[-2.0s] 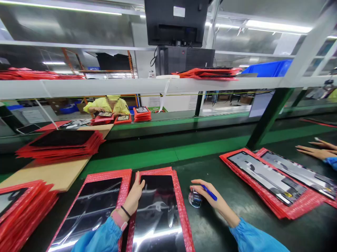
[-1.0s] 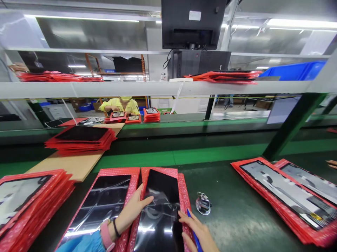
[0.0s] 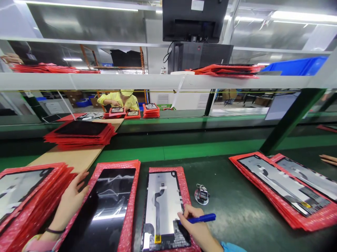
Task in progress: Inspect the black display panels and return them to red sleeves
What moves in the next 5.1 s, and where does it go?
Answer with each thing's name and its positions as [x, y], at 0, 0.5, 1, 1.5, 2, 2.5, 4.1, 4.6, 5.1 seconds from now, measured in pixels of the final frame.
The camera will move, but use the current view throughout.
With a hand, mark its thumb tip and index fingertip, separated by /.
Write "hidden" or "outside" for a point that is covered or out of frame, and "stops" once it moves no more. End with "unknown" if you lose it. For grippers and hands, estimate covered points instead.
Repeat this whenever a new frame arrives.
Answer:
blue pen: [199, 219] [194, 221] [199, 210] [214, 215] [228, 206] [222, 204] [223, 180] [216, 189] [237, 195]
black display panel: [164, 210] [164, 210] [166, 209] [160, 206] [164, 185] [156, 174] [172, 167] [182, 163] [184, 165]
left hand: [99, 181]/[93, 172] [148, 201]/[146, 192] [157, 191]/[157, 190] [150, 194]/[143, 179] [149, 172]/[138, 158] [142, 168]/[127, 152] unknown
right hand: [178, 213]/[188, 223] [176, 215]/[183, 224] [181, 201]/[183, 212] [196, 192]/[190, 190] [195, 191]/[189, 177] [185, 194]/[176, 172] [212, 172]/[187, 159] [195, 188]/[186, 152] [215, 187]/[193, 163]

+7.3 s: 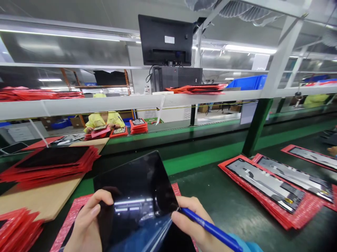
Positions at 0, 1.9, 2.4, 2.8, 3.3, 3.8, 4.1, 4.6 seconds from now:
blue pen: [211, 228] [229, 203] [210, 191] [206, 189] [206, 181] [210, 180] [209, 180] hidden
black display panel: [137, 206] [167, 212] [177, 204] [173, 211] [166, 218] [166, 227] [168, 228] [177, 228]
right hand: [172, 214]/[166, 201] [209, 204]/[219, 208] [191, 179]/[197, 176] [184, 177]/[190, 174] [187, 175]/[190, 168] [188, 176]/[195, 172] [187, 175]/[192, 170] unknown

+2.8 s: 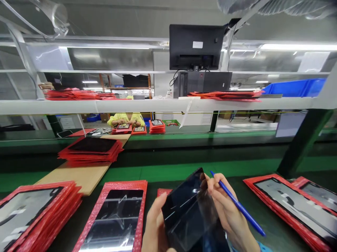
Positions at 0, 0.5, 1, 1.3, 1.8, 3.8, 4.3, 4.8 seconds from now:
blue pen: [237, 204] [235, 195] [239, 196] [237, 194] hidden [222, 210] outside outside
black display panel: [194, 217] [186, 224] [185, 234] [187, 236] [196, 238] [105, 230] stops
stack of panels in red sleeves: [295, 210] [295, 210] [295, 210] [295, 210] [295, 210] [295, 210] [295, 210] [311, 226]
black display panel: hidden hidden hidden hidden hidden outside outside [334, 210]
right hand: [210, 186]/[216, 184] [213, 184]/[215, 177] [212, 186]/[219, 182] [210, 184]/[216, 180] unknown

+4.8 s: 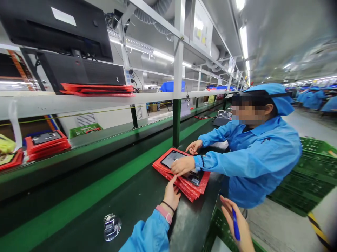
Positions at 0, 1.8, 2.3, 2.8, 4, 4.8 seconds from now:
blue pen: [235, 224] hidden hidden outside outside outside
stack of panels in red sleeves: [181, 175] hidden hidden outside stops

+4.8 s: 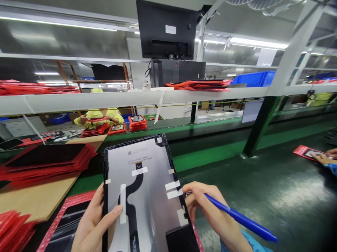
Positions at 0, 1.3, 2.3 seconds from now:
blue pen: [240, 218] [215, 197] [229, 228]
black display panel: [146, 198] [147, 203] [162, 193]
left hand: [123, 193]/[111, 176] [151, 218]/[172, 204] [120, 196]/[121, 198]
right hand: [192, 186]/[180, 195] [192, 190]/[183, 189] [200, 217]/[188, 189]

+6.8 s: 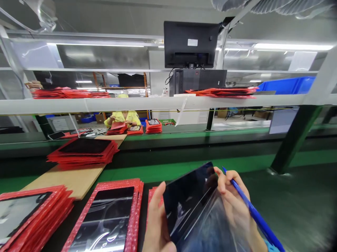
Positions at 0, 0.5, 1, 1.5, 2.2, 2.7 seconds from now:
blue pen: [254, 212] [247, 198] [233, 193] [222, 193] [216, 204] [222, 208]
black display panel: [197, 212] [187, 215] [187, 217] [192, 222] outside outside
left hand: [168, 229]/[163, 183] [155, 191]/[153, 169] [154, 185]/[155, 168] [177, 204]/[157, 170] [169, 210]/[178, 193] [186, 246]/[196, 234]
right hand: [221, 188]/[228, 183] [219, 182]/[226, 174] [204, 180]/[211, 169] [204, 181]/[209, 169] [206, 193]/[204, 192] [210, 195]/[211, 192]

